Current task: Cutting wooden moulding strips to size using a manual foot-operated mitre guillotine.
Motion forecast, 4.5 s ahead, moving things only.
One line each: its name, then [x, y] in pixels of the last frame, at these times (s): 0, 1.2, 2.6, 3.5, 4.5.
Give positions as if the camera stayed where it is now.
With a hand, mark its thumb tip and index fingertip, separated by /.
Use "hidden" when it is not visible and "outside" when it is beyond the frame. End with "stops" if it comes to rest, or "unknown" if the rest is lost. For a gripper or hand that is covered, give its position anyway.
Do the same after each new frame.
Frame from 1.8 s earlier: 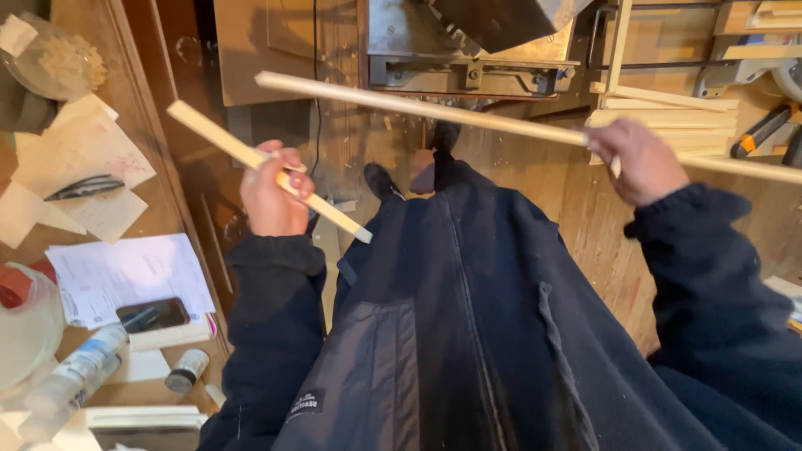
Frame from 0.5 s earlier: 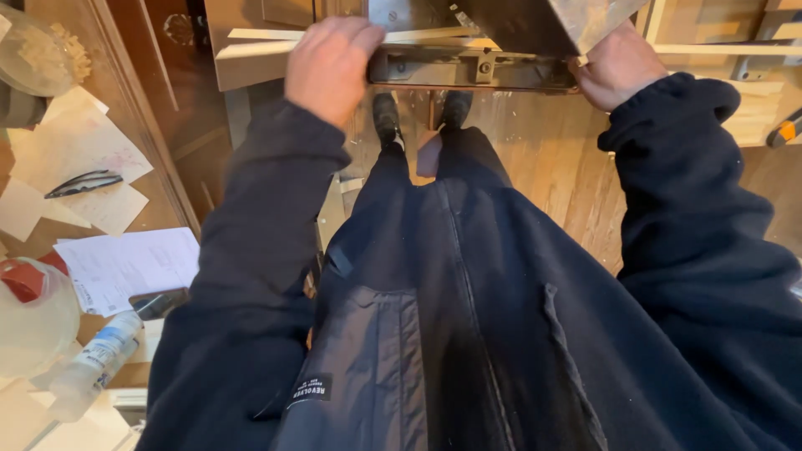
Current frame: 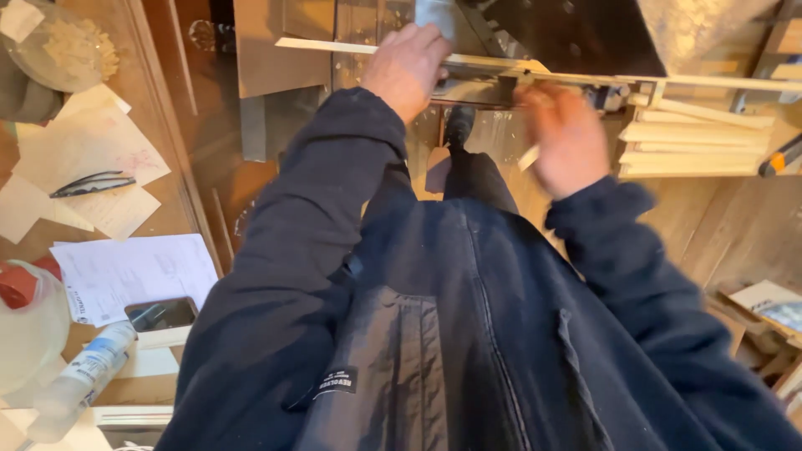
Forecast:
long wooden moulding strip: [551, 76] [521, 88] [529, 90] hidden hidden
short wooden moulding strip: [407, 54] [410, 74] [419, 68] hidden hidden
small wooden offcut: [529, 158] [312, 63] hidden [345, 135] [397, 144]
left hand: [446, 72]/[447, 54] [309, 75]/[300, 60] [320, 67]/[313, 56] [390, 172]/[388, 168] [398, 152]/[394, 151]
right hand: [532, 118]/[526, 89] [459, 104]/[444, 73] [461, 104]/[447, 67] unknown

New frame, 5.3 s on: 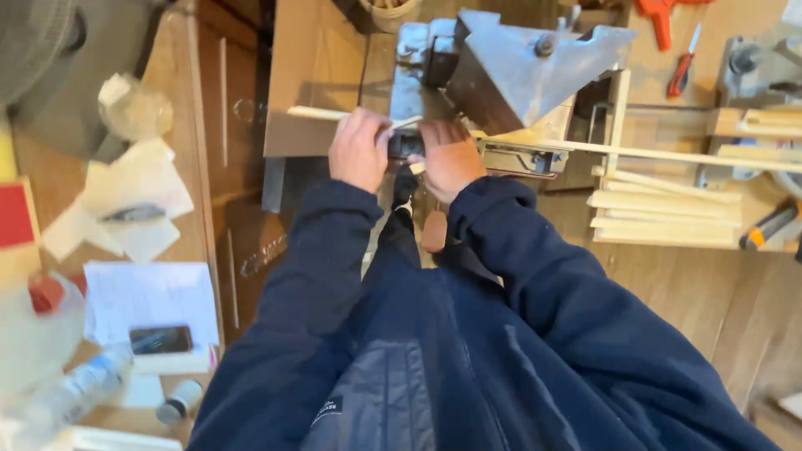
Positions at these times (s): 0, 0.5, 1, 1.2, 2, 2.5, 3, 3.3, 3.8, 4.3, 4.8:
long wooden moulding strip: [564, 145] [606, 107] [623, 97] [633, 88] [638, 85] [637, 83] hidden hidden hidden [422, 121] [423, 123]
small wooden offcut: [417, 167] [403, 171] [396, 169] [394, 167] [395, 166] [397, 164] [397, 165] [396, 163] [398, 163] [408, 167] [441, 159]
left hand: [387, 131]/[387, 125] [403, 122]/[406, 121] [391, 126]/[407, 120] [398, 125]/[406, 116] stops
right hand: [414, 159]/[421, 124] [398, 167]/[410, 116] [399, 169]/[411, 117] [399, 168]/[409, 114] [397, 163]/[410, 113] [399, 161]/[410, 111] [398, 162]/[410, 112] [398, 161]/[411, 112] [399, 159]/[408, 111] [403, 157]/[407, 118] [442, 156]/[448, 141]

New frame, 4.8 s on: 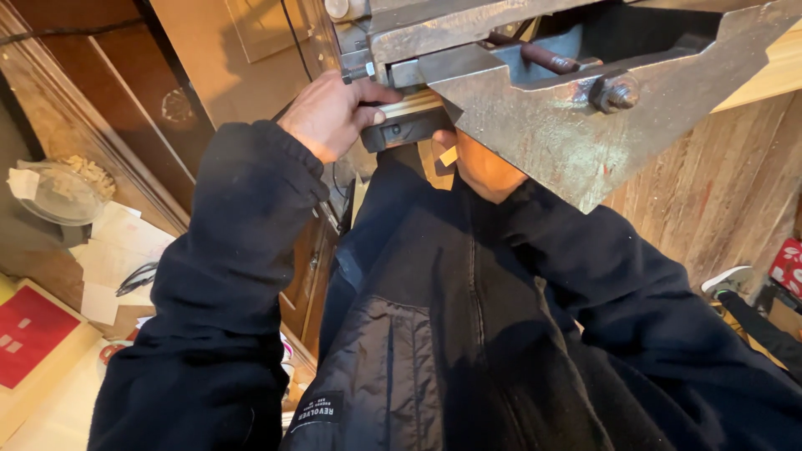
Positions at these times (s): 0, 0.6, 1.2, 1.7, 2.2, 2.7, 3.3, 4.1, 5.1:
long wooden moulding strip: [414, 99] [408, 103] [405, 102] [475, 103] [455, 134] [466, 155] [476, 144] [768, 71] [731, 54]
short wooden moulding strip: [405, 109] [403, 111] [387, 111] [393, 118] [349, 132] [358, 135] [364, 127] [408, 128] [439, 117]
small wooden offcut: [449, 157] [443, 154] [413, 189] [412, 178] [406, 178] [424, 169] [421, 164] [426, 182] [674, 71]
left hand: [377, 114]/[395, 96] [374, 117]/[387, 96] [377, 112]/[389, 95] [378, 118]/[397, 106] [228, 178]/[206, 149] [258, 142]/[260, 146] [257, 139]/[251, 130] [413, 119]/[410, 110] [418, 119]/[414, 100]
right hand: [448, 136]/[452, 108] [440, 136]/[445, 122] [398, 169]/[397, 105] [404, 160]/[405, 101] [390, 165]/[383, 122] [409, 161]/[402, 129] [408, 156]/[395, 123] [419, 166]/[415, 113] [635, 62]/[625, 52]

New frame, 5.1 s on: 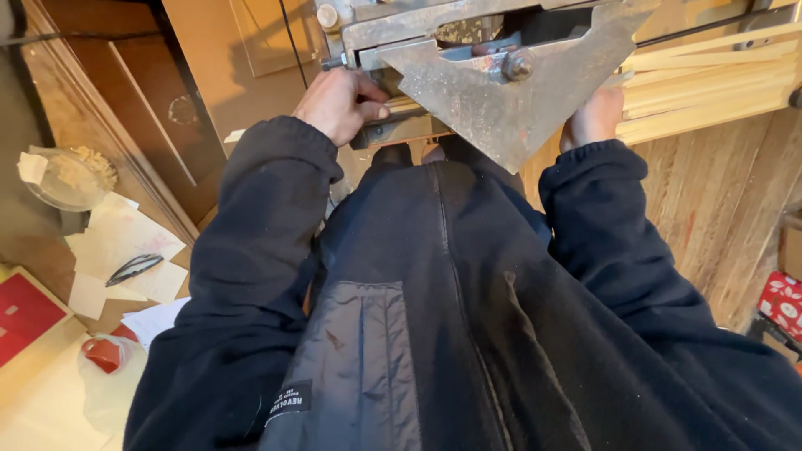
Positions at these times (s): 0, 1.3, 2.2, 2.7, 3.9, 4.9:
long wooden moulding strip: [658, 56] [643, 58] [677, 33] [670, 37] [640, 44] [631, 43]
small wooden offcut: [620, 79] [623, 76] [568, 48] hidden hidden hidden
left hand: [381, 111]/[379, 95] [385, 110]/[386, 95] [369, 88]/[361, 94] [370, 92]/[357, 94] [365, 89]/[360, 85] [373, 83]/[360, 89]
right hand: [585, 71]/[577, 63] [596, 63]/[583, 63] [568, 57]/[568, 33] [566, 46]/[557, 24] [530, 73]/[527, 40] [512, 82]/[516, 67]

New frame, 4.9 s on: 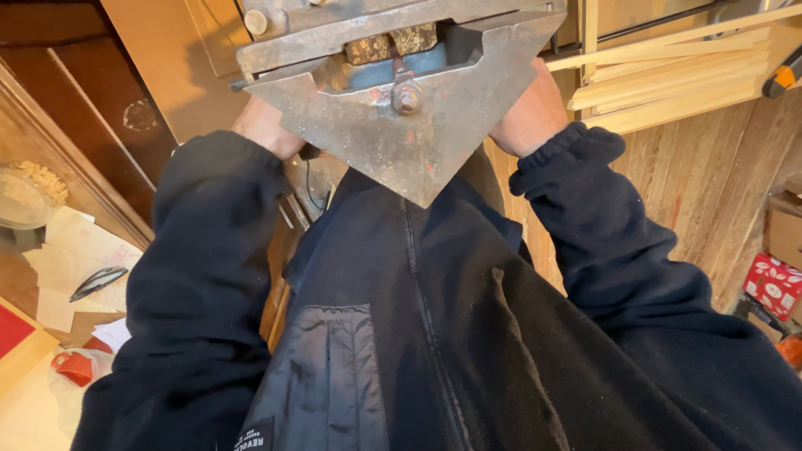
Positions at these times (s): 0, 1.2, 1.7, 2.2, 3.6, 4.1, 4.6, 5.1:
long wooden moulding strip: [589, 56] [607, 64] hidden hidden hidden hidden hidden hidden
short wooden moulding strip: hidden [357, 114] hidden hidden [334, 105] [338, 105] [335, 101] [337, 98]
left hand: [326, 100]/[315, 106] [337, 115]/[337, 101] [323, 114]/[326, 98] [319, 118]/[324, 100] [319, 108]/[321, 96] [320, 107]/[318, 93] stops
right hand: [467, 98]/[471, 82] [423, 103]/[433, 72] [439, 98]/[449, 73] [440, 84]/[450, 53] [463, 85]/[466, 54] [464, 90]/[464, 61] [461, 91]/[472, 62] [463, 90]/[465, 71]

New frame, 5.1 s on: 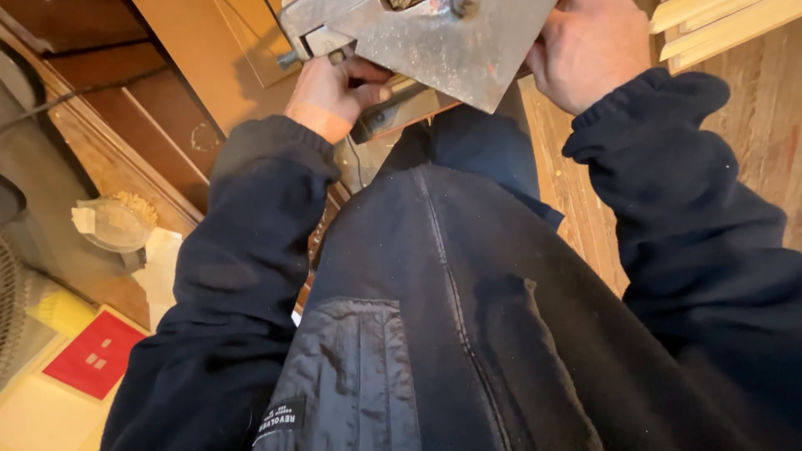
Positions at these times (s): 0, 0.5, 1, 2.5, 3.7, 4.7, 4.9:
left hand: [384, 97]/[384, 82] [383, 98]/[379, 83] [372, 104]/[370, 78] [377, 103]/[376, 98] [383, 109]/[371, 98] [379, 108]/[377, 90] [379, 107]/[379, 89]
right hand: [532, 49]/[532, 29] [524, 50]/[520, 24] [521, 45]/[530, 17] [526, 51]/[535, 28] [518, 58]/[533, 25] [522, 62]/[518, 33] [523, 58]/[510, 21]

